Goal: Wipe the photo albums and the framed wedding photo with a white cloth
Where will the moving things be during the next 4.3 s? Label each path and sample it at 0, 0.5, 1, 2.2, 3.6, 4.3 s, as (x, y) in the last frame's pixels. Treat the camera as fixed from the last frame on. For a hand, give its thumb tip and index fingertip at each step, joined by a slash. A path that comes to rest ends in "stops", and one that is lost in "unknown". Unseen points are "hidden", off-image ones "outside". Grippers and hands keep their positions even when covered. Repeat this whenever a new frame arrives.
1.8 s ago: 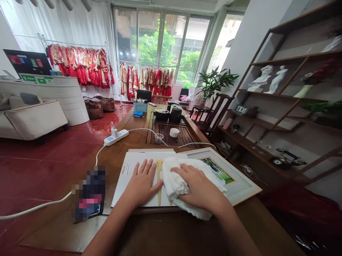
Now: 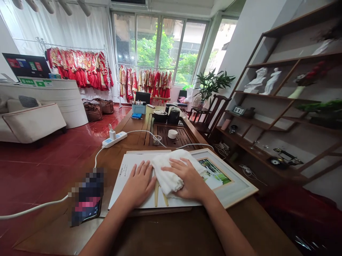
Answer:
white cloth: (175, 171) (176, 170) (175, 168) (165, 177) (177, 169) (176, 167)
left hand: (157, 179)/(154, 167) (150, 180)/(148, 164) (148, 181)/(147, 164) (146, 181)/(147, 168) (145, 178)/(147, 165) (145, 178)/(147, 164)
right hand: (173, 190)/(162, 169) (175, 190)/(164, 168) (171, 186)/(163, 166) (167, 200)/(152, 177) (176, 186)/(166, 167) (177, 186)/(166, 167)

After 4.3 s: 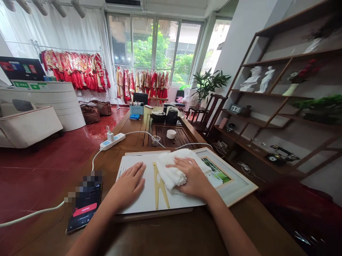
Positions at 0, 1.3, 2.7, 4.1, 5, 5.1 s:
white cloth: (176, 169) (172, 180) (175, 174) (177, 172) (172, 176) (179, 171)
right hand: (177, 188)/(166, 169) (176, 201)/(163, 186) (176, 196)/(162, 176) (178, 190)/(167, 173) (178, 196)/(163, 176) (179, 189)/(168, 171)

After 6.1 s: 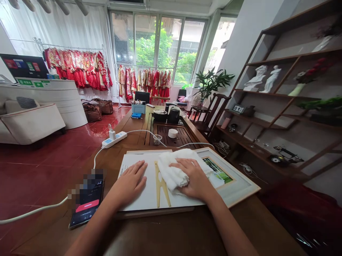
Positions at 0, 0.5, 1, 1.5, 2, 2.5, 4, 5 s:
white cloth: (180, 169) (168, 180) (177, 171) (175, 174) (168, 181) (182, 169) stops
right hand: (177, 187)/(169, 168) (171, 206)/(154, 179) (177, 191)/(165, 168) (177, 194)/(163, 172) (176, 208)/(156, 184) (179, 188)/(169, 166) stops

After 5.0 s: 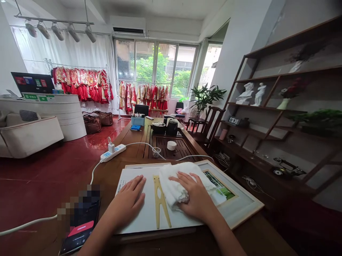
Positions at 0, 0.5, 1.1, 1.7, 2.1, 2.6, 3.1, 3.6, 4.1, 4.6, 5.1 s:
white cloth: (181, 183) (169, 193) (162, 206) (179, 185) (164, 201) (181, 184) (164, 199) (184, 183) (165, 199) (181, 184) (167, 197)
right hand: (179, 203)/(169, 180) (176, 218)/(160, 193) (175, 237)/(150, 209) (180, 206)/(168, 181) (174, 229)/(151, 202) (182, 200)/(172, 178) (174, 228)/(152, 201) (181, 198)/(174, 176) (174, 228)/(153, 202) (180, 203)/(169, 179) (174, 223)/(155, 195)

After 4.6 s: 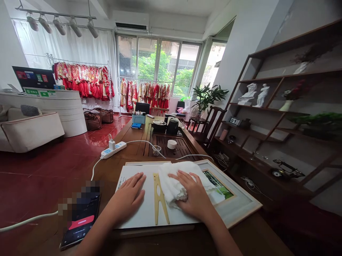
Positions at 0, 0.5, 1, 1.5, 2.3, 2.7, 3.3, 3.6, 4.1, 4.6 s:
white cloth: (181, 183) (166, 194) (178, 184) (169, 190) (165, 202) (183, 209) (289, 233) (272, 227) (275, 231) hidden
wedding photo board with white back and gold stand: (157, 195) (157, 195) (157, 195) (157, 195) (157, 195) (157, 195) (157, 195) (157, 195) (157, 195) (164, 198)
right hand: (179, 201)/(169, 177) (173, 220)/(155, 192) (177, 203)/(167, 178) (172, 212)/(157, 186) (172, 234)/(152, 204) (186, 226)/(179, 203) outside/(313, 255) (306, 233)/(284, 219) (309, 238)/(278, 219) unknown

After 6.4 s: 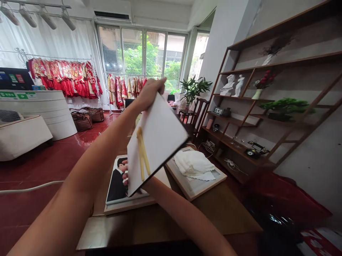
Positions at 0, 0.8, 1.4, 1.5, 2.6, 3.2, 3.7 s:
wedding photo board with white back and gold stand: (153, 144) (137, 173) (138, 174) (139, 175) (139, 176) stops
left hand: (166, 79)/(160, 94) (106, 139)/(109, 140) (117, 149)/(119, 149) (117, 150)/(119, 150) (120, 153)/(121, 153) (162, 152)/(163, 153) (179, 156)/(178, 153)
right hand: (129, 158)/(123, 160) (161, 156)/(163, 161) (162, 162)/(164, 161) unknown

